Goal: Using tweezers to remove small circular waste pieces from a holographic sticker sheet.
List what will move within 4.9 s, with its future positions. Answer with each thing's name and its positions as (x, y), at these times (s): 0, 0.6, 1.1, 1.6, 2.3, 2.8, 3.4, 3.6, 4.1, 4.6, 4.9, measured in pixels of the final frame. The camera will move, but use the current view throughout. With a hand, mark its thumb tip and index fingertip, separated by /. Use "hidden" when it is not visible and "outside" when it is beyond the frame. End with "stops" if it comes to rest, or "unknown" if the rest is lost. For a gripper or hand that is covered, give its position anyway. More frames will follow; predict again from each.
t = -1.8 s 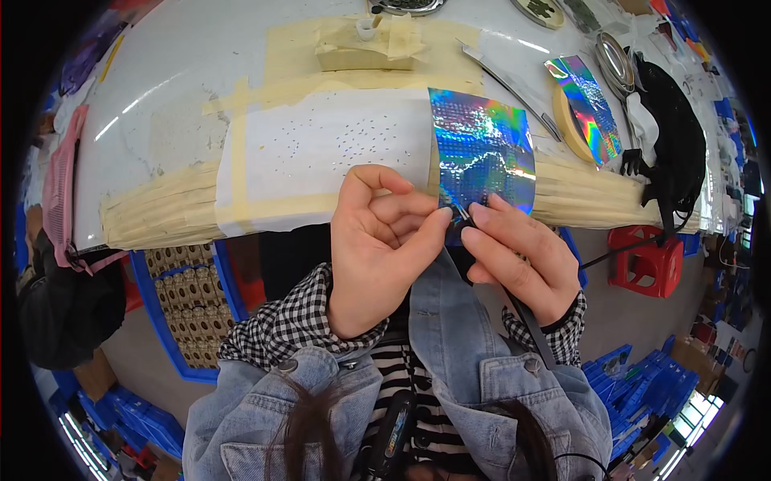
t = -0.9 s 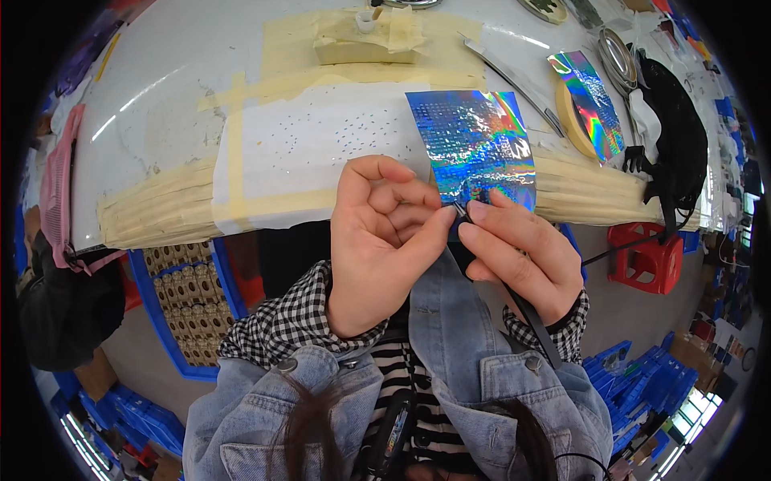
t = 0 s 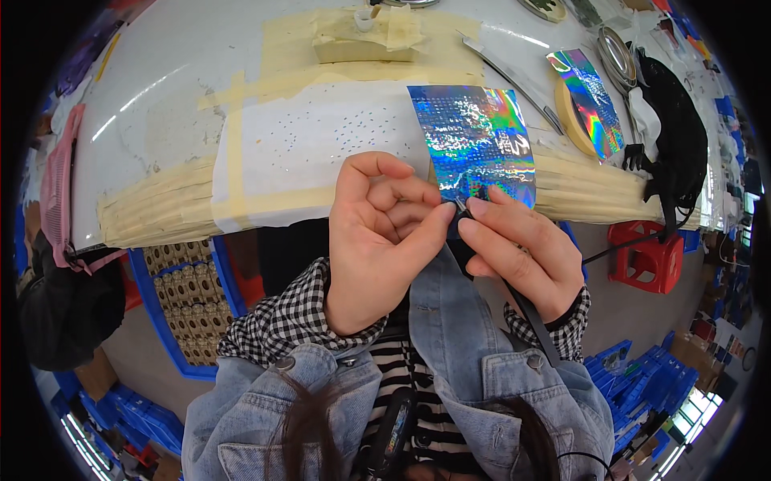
blue holographic sticker sheet: (476, 150) (476, 152) (476, 152) (483, 148) (534, 153) (464, 236) (216, 202) (229, 187) (234, 183) (226, 181) (225, 181)
black tweezers: (513, 289) (518, 288) (510, 289) (518, 283) (468, 220) (486, 209) (556, 300) (440, 303) (329, 299) (288, 279) (288, 278)
left hand: (446, 214)/(405, 167) (446, 215)/(406, 168) (445, 215)/(405, 167) (446, 218)/(413, 181) (441, 248)/(428, 245) (445, 256)/(424, 245) (189, 250)/(147, 240) (219, 250)/(187, 243) (244, 241)/(211, 231) stops
right hand: (466, 264)/(468, 224) (470, 265)/(472, 224) (468, 264)/(468, 227) (466, 259)/(470, 218) (439, 189)/(417, 155) (441, 184)/(430, 140) (485, 304)/(518, 210) (375, 280)/(370, 230) (300, 291)/(272, 254) (269, 266)/(235, 240) unknown

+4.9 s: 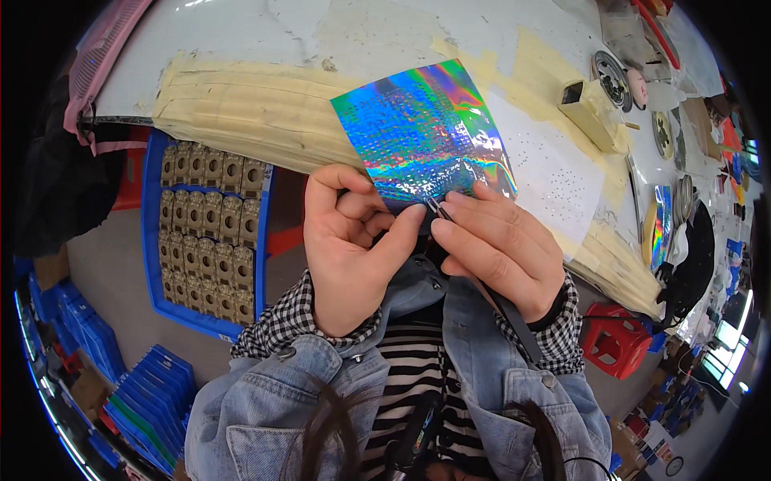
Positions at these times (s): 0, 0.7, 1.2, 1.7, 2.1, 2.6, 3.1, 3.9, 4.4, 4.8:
blue holographic sticker sheet: (424, 142) (419, 141) (417, 142) (441, 121) (448, 115) (442, 118) (443, 119) (450, 121) stops
black tweezers: (492, 285) (493, 282) (502, 292) (507, 272) (510, 265) (507, 266) (501, 270) (507, 282) (558, 299) (546, 296)
left hand: (415, 214)/(368, 181) (416, 212)/(368, 178) (414, 211)/(367, 171) (416, 184)/(363, 122) (419, 174)/(370, 119) (419, 176)/(372, 129) (419, 172)/(372, 131) (415, 172)/(371, 130) (405, 172)/(363, 130) (393, 171)/(366, 128)

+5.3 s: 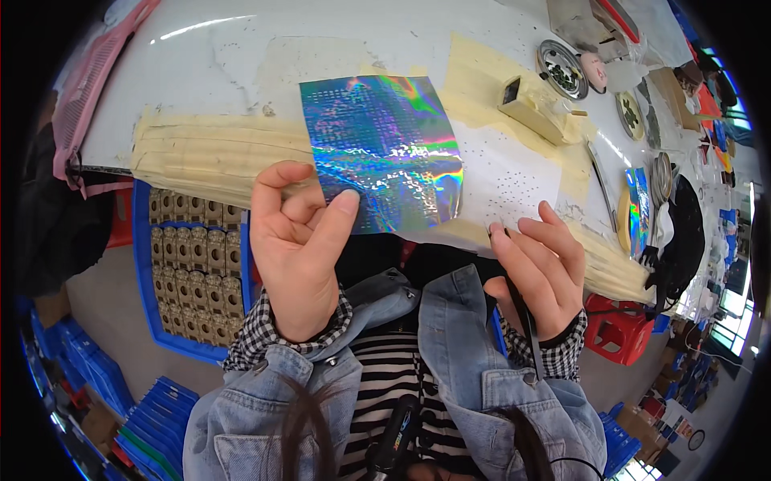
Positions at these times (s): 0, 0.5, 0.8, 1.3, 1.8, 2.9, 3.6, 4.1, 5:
black tweezers: (519, 303) (430, 290) (428, 288) (427, 288) (429, 289) (508, 290) (526, 299) (453, 287) (441, 284)
right hand: (477, 280)/(492, 240) (393, 252)/(382, 217) (393, 252)/(381, 217) (396, 248)/(379, 213) (394, 250)/(379, 214) (489, 262)/(485, 234) (504, 267)/(497, 238) (408, 269)/(406, 222) (397, 259)/(387, 217)

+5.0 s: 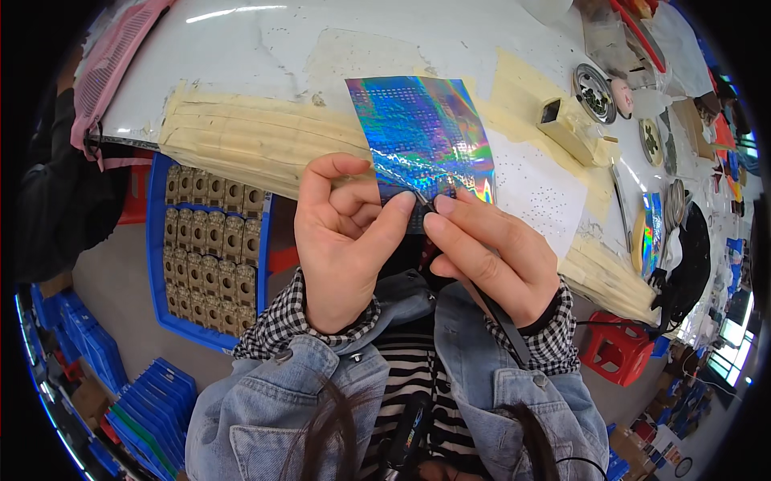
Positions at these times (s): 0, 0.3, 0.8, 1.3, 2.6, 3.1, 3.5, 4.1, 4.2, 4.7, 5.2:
black tweezers: (478, 286) (476, 286) (476, 285) (479, 283) (475, 284) (487, 290) (549, 290) (540, 291) (558, 293) (499, 286) (480, 285)
right hand: (436, 260)/(435, 219) (433, 259)/(433, 217) (433, 258)/(433, 217) (435, 262)/(434, 217) (434, 258)/(434, 214) (445, 264)/(447, 225) (521, 266)/(528, 235) (516, 267)/(524, 237) (524, 264)/(538, 237) (450, 270)/(466, 226) (438, 260)/(435, 226)

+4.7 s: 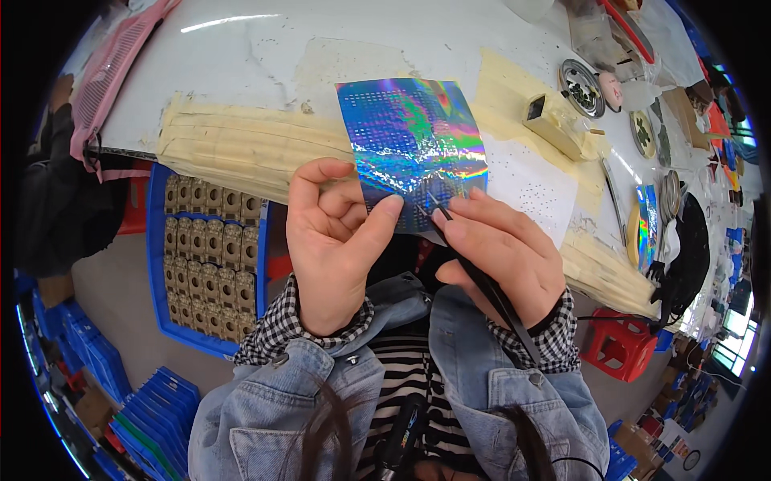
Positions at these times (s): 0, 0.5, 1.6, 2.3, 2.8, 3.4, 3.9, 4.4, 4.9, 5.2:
black tweezers: (488, 283) (469, 283) (472, 278) (470, 279) (462, 279) (543, 275) (532, 274) (559, 288) (487, 278) (466, 277)
right hand: (439, 269)/(452, 224) (427, 260)/(421, 225) (429, 261)/(422, 224) (427, 263)/(418, 225) (423, 260)/(415, 226) (504, 254)/(512, 228) (511, 250)/(511, 227) (521, 255)/(522, 224) (432, 254)/(437, 215) (423, 250)/(420, 215)

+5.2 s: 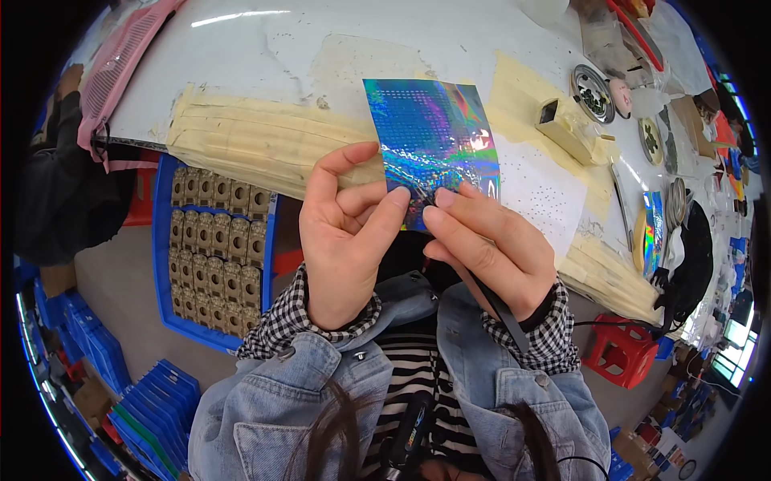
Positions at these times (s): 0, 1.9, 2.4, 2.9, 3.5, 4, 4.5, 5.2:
black tweezers: (477, 275) hidden (475, 274) (552, 276) (550, 273) (538, 296) (481, 281) (474, 276)

